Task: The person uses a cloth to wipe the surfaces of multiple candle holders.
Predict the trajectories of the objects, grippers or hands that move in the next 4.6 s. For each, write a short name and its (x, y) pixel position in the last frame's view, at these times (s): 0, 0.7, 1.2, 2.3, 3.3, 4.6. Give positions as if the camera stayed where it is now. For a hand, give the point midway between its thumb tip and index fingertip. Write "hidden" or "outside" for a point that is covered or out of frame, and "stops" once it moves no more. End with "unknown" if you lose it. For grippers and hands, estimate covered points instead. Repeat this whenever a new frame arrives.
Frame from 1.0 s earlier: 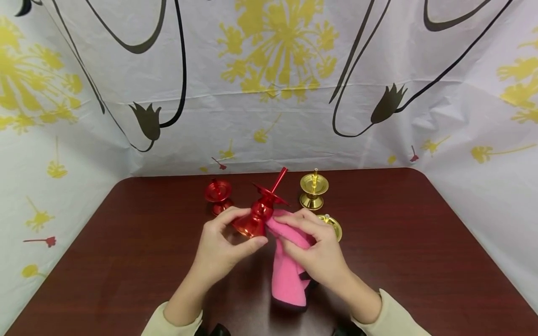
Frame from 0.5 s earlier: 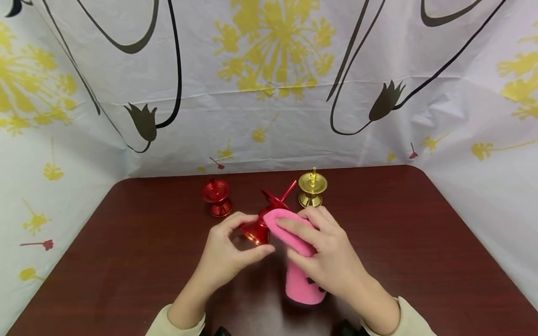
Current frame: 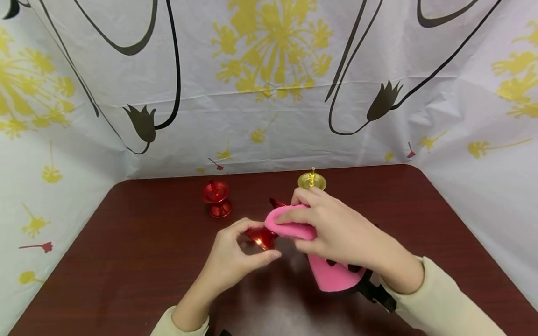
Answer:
red metal candle holder: (266, 234) (268, 237) (268, 232) (249, 204) (256, 206) (242, 226)
pink cloth with black trim: (321, 257) (311, 253) (305, 250) (291, 245) (281, 249) (290, 258)
left hand: (280, 240) (282, 246) (277, 242) (253, 217) (260, 220) (250, 230)
right hand: (292, 231) (277, 221) (277, 216) (281, 216) (274, 217) (279, 228)

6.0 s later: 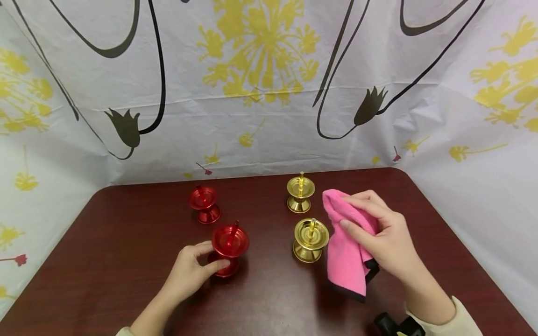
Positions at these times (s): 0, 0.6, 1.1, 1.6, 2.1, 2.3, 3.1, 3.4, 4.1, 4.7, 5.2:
red metal candle holder: (229, 248) (229, 252) (219, 253) stops
pink cloth with black trim: (347, 244) (359, 234) (358, 234) (358, 234) (359, 230) (358, 230) (333, 228) (324, 228) (311, 235) (310, 237) (305, 240)
left hand: (235, 255) (233, 257) (224, 262) (218, 262) (192, 237) (189, 227) (196, 207) (205, 209) (212, 210) (213, 213) (203, 209)
right hand: (346, 213) (361, 204) (359, 203) (359, 203) (361, 200) (360, 199) (333, 198) (322, 200) (308, 206) (306, 208) (301, 210)

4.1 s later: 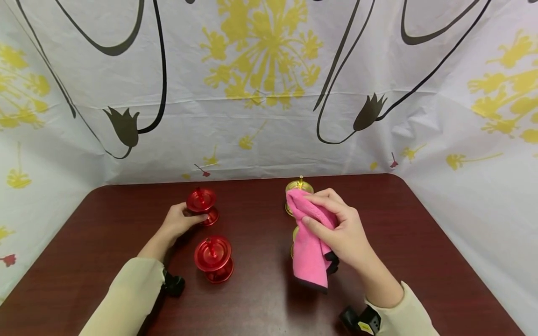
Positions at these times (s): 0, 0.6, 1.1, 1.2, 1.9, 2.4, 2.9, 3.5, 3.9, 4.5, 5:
red metal candle holder: (203, 206) (203, 208) (196, 207) (193, 206) (198, 208) (203, 207) (224, 221) (242, 237) stops
pink cloth with black trim: (310, 239) (309, 242) (304, 244) (303, 243) (294, 247) (293, 251) (294, 261) (306, 265) (305, 270) (309, 252) (301, 255)
left hand: (209, 212) (211, 215) (200, 211) (198, 210) (205, 212) (209, 212) (232, 226) (249, 242) stops
right hand: (308, 210) (305, 212) (300, 214) (299, 214) (288, 217) (285, 221) (285, 229) (287, 235) (281, 240) (296, 221) (288, 225)

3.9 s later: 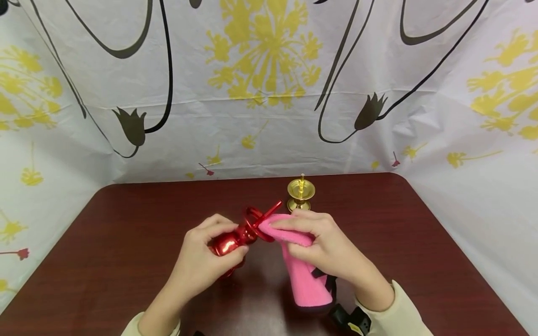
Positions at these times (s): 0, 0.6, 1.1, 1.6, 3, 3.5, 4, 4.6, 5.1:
red metal candle holder: (245, 233) (246, 232) (247, 231) (246, 233) (256, 243) (255, 239) (255, 238) (249, 233) (257, 243)
pink cloth with black trim: (303, 263) (308, 246) (300, 249) (303, 259) (306, 259) (308, 251) (311, 242) (302, 253) (312, 266)
left hand: (251, 240) (252, 240) (253, 240) (251, 239) (259, 249) (261, 246) (260, 245) (255, 240) (260, 248)
right hand: (281, 234) (296, 216) (288, 220) (280, 231) (287, 238) (292, 220) (302, 207) (288, 219) (288, 238)

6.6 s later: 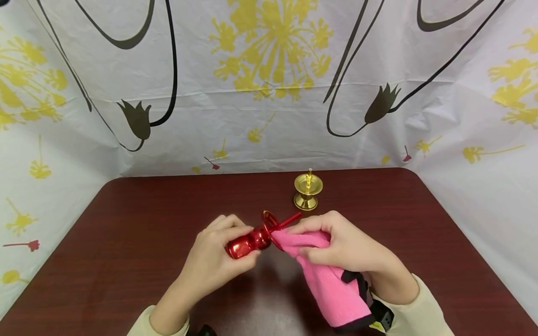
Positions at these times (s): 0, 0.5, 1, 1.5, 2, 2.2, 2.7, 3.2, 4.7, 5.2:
red metal candle holder: (260, 237) (254, 234) (251, 232) (254, 234) (257, 235) (259, 237) (263, 248) (264, 243) (252, 232) (246, 223)
pink cloth with black trim: (330, 278) (308, 274) (313, 272) (324, 269) (325, 264) (319, 258) (314, 257) (319, 262) (302, 271) (290, 262)
left hand: (262, 243) (256, 241) (255, 237) (258, 240) (259, 240) (261, 242) (268, 255) (267, 251) (253, 237) (252, 230)
right hand: (297, 246) (285, 235) (286, 238) (293, 241) (296, 238) (299, 237) (294, 236) (295, 236) (281, 232) (279, 229)

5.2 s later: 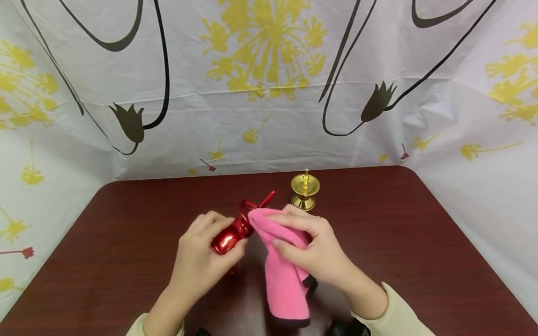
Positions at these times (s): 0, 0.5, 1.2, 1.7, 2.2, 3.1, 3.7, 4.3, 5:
red metal candle holder: (240, 226) (238, 222) (240, 220) (240, 220) (237, 215) (241, 217) (246, 222) (239, 219) (243, 215)
pink cloth with black trim: (285, 266) (278, 258) (276, 251) (274, 247) (268, 259) (268, 260) (272, 260) (275, 261) (266, 274)
right hand: (274, 232) (274, 227) (280, 216) (277, 221) (264, 230) (269, 226) (270, 226) (267, 230) (255, 245)

